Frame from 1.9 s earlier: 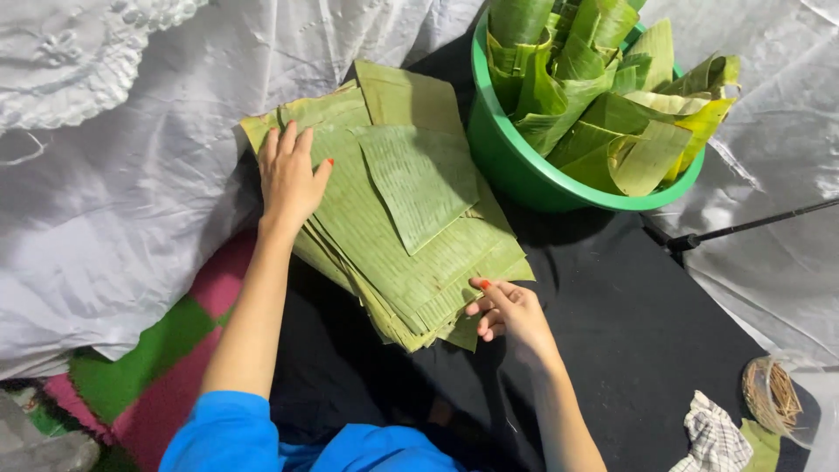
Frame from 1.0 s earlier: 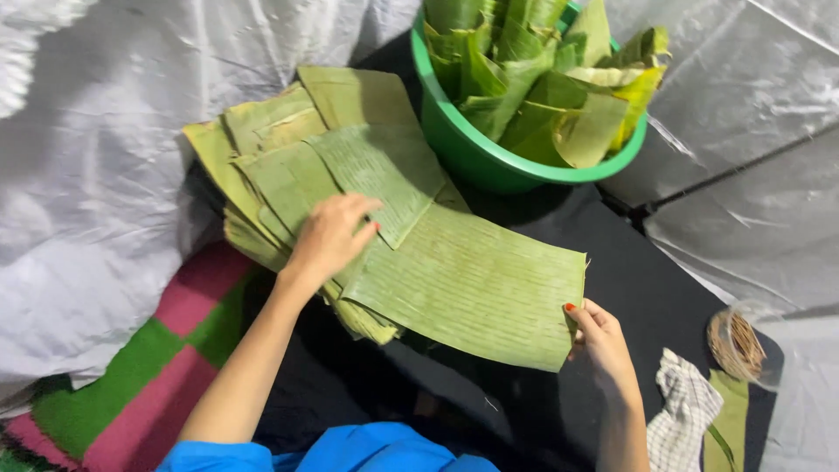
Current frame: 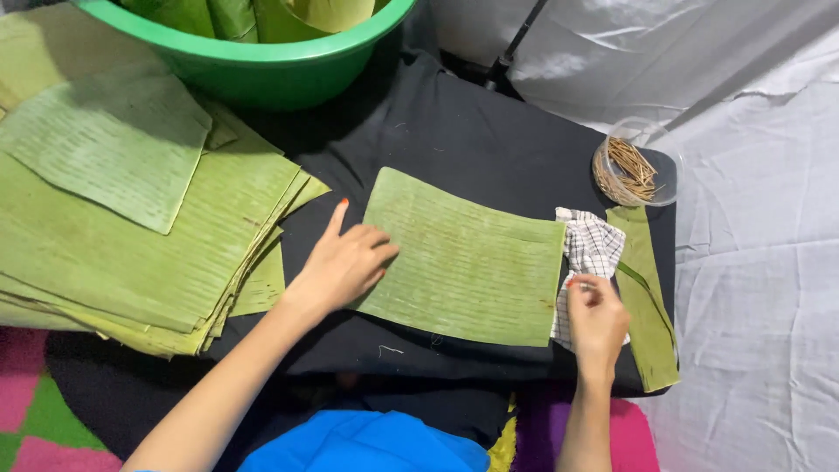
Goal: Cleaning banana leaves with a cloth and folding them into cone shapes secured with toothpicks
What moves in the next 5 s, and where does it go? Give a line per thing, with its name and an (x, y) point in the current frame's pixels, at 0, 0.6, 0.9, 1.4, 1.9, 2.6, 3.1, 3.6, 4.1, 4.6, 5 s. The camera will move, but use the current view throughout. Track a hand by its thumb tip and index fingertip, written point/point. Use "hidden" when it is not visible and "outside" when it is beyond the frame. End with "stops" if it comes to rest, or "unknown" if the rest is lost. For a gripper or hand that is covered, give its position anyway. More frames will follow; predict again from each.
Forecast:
banana leaf sheet: (459, 266) (451, 260) (442, 258) (466, 258) (443, 255) (455, 257) (443, 250) (454, 258) (433, 251) (446, 256) (458, 260)
white checkered cloth: (590, 256) (630, 266) (496, 276) (414, 241) (485, 252) (401, 264) (466, 291) (404, 239) (462, 249) (515, 263) (406, 250)
left hand: (379, 270)/(390, 250) (372, 254)/(378, 191) (371, 267)/(376, 194) (373, 267)/(377, 197) (363, 282)/(376, 193) (362, 219)/(375, 199) (348, 227)/(369, 195) (348, 241)/(367, 198) stops
right hand: (576, 290)/(574, 284) (635, 266)/(672, 237) (492, 252)/(506, 236) (389, 213)/(402, 193) (476, 231)/(488, 216) (377, 248)/(369, 223) (465, 278)/(473, 266) (385, 211)/(396, 191) (459, 224)/(471, 212) (516, 237)/(528, 227) (383, 222)/(393, 199)

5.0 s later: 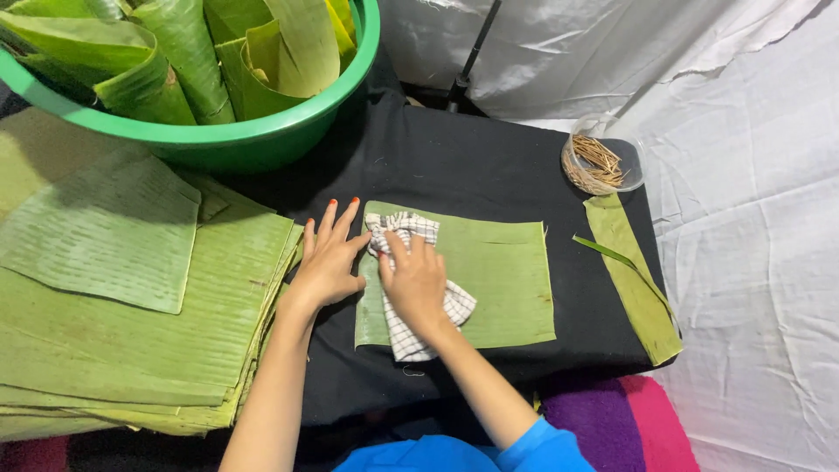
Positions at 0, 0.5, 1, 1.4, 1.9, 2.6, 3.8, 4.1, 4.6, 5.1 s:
banana leaf sheet: (461, 278) (449, 274) (449, 275) (454, 282) (469, 286) (489, 211) (460, 262) (459, 260) (471, 259) (450, 262)
white checkered cloth: (414, 285) (572, 275) (604, 300) (604, 300) (604, 300) (604, 300) (560, 255) (626, 227) (422, 261) (490, 243)
left hand: (356, 283)/(365, 237) (361, 269)/(360, 228) (381, 256)/(355, 220) (376, 248)/(362, 235) (391, 245)/(376, 205) (374, 216)/(376, 199) (376, 259)/(365, 213) (375, 260)/(362, 216) (380, 272)/(365, 221) (373, 271)/(367, 220)
right hand: (382, 257)/(387, 233) (579, 244)/(591, 234) (526, 261)/(547, 246) (537, 259)/(539, 253) (568, 274)/(565, 266) (624, 265)/(635, 252) (573, 254)/(582, 218) (636, 256)/(666, 214) (398, 256)/(401, 224) (468, 226)/(475, 206)

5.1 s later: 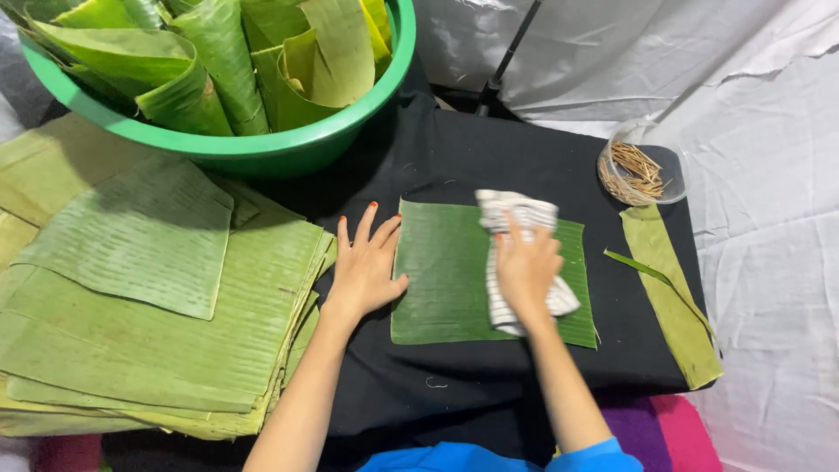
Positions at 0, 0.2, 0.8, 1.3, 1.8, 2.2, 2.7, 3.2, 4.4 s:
banana leaf sheet: (480, 275) (483, 272) (462, 278) (498, 281) (491, 275) (498, 269) (523, 291) (501, 295) (491, 280)
white checkered cloth: (524, 260) (575, 265) (499, 264) (677, 326) stops
left hand: (402, 282)/(396, 230) (402, 280)/(395, 229) (399, 281)/(398, 232) (407, 269)/(398, 231) (403, 262)/(394, 244) (414, 237)/(414, 230) (423, 279)/(431, 285) (410, 312)/(418, 310) (444, 259)/(450, 263)
right hand: (498, 238)/(506, 217) (557, 244)/(570, 229) (469, 242)/(479, 222) (649, 300)/(652, 279) (569, 257)/(586, 248) (596, 256)/(607, 247) (634, 304)/(641, 320) (594, 292)/(602, 281) (514, 330)/(494, 304)

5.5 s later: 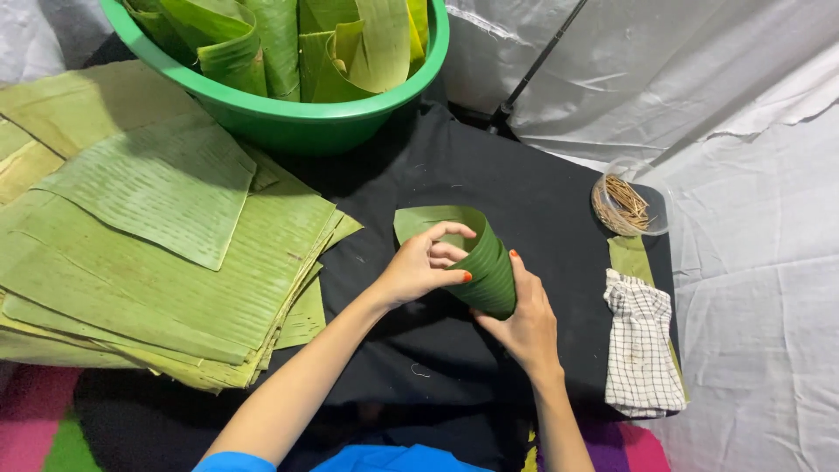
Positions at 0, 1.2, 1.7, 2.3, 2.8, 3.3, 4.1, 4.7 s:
banana leaf sheet: (481, 262) (488, 262) (480, 260) (475, 258) (474, 264) (475, 265) (454, 257) (472, 256)
left hand: (467, 279)/(472, 231) (431, 237)/(432, 226) (451, 256)/(447, 236) (451, 251)/(448, 251) (452, 264)/(449, 270) (457, 279)/(442, 275) (465, 274)/(452, 275) (467, 284)/(441, 292)
right hand: (472, 313)/(515, 250) (477, 305)/(512, 261) (475, 315)/(490, 282) (456, 309)/(480, 280) (448, 309)/(473, 281) (446, 307)/(467, 285) (429, 317)/(464, 267) (449, 316)/(477, 285)

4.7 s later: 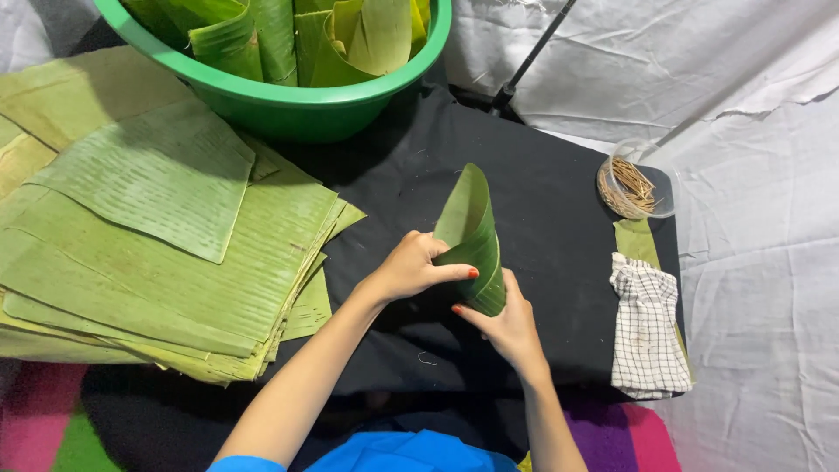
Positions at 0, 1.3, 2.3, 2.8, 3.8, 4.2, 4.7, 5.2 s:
banana leaf sheet: (476, 246) (457, 247) (494, 241) (595, 192) (591, 200) stops
left hand: (472, 275)/(446, 284) (472, 267)/(459, 250) (495, 272)/(490, 259) (605, 216)/(593, 200) (589, 217)/(582, 200) (590, 218)/(585, 200) stops
right hand: (453, 307)/(482, 276) (477, 312)/(491, 259) (561, 328)/(557, 291) (660, 201)/(651, 195) (628, 220)/(622, 221) (633, 212)/(620, 217) (636, 203)/(627, 200) (620, 205)/(617, 206)

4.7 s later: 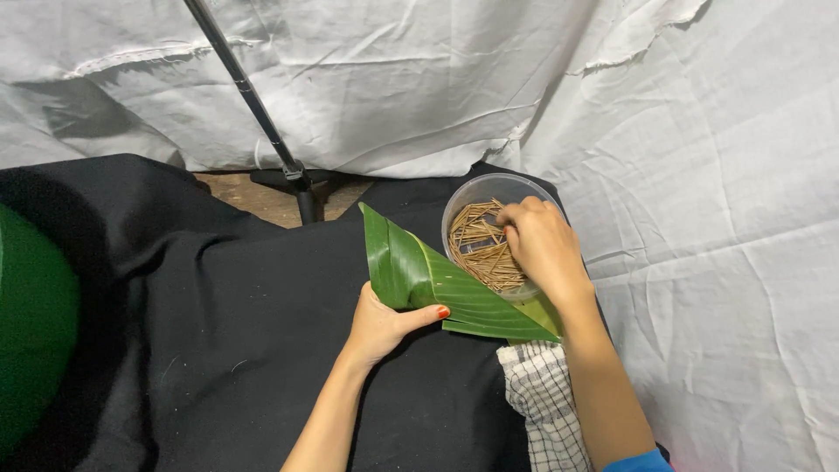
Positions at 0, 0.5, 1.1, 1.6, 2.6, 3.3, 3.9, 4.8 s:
banana leaf sheet: (438, 282) (440, 282) (441, 282) (443, 283) (440, 281) (441, 280) (437, 284) outside
wooden toothpick: hidden hidden hidden hidden hidden hidden (484, 212) outside
left hand: (448, 313)/(436, 287) (448, 314)/(439, 286) (450, 314)/(440, 289) (451, 316)/(441, 291) (449, 315)/(438, 290) (451, 314)/(441, 290) (451, 318)/(439, 292) outside
right hand: (512, 228)/(502, 226) (496, 236)/(495, 237) (513, 236)/(507, 238) (507, 227)/(489, 219) (487, 233)/(490, 235) (484, 232)/(484, 233) (495, 210)/(485, 187) outside

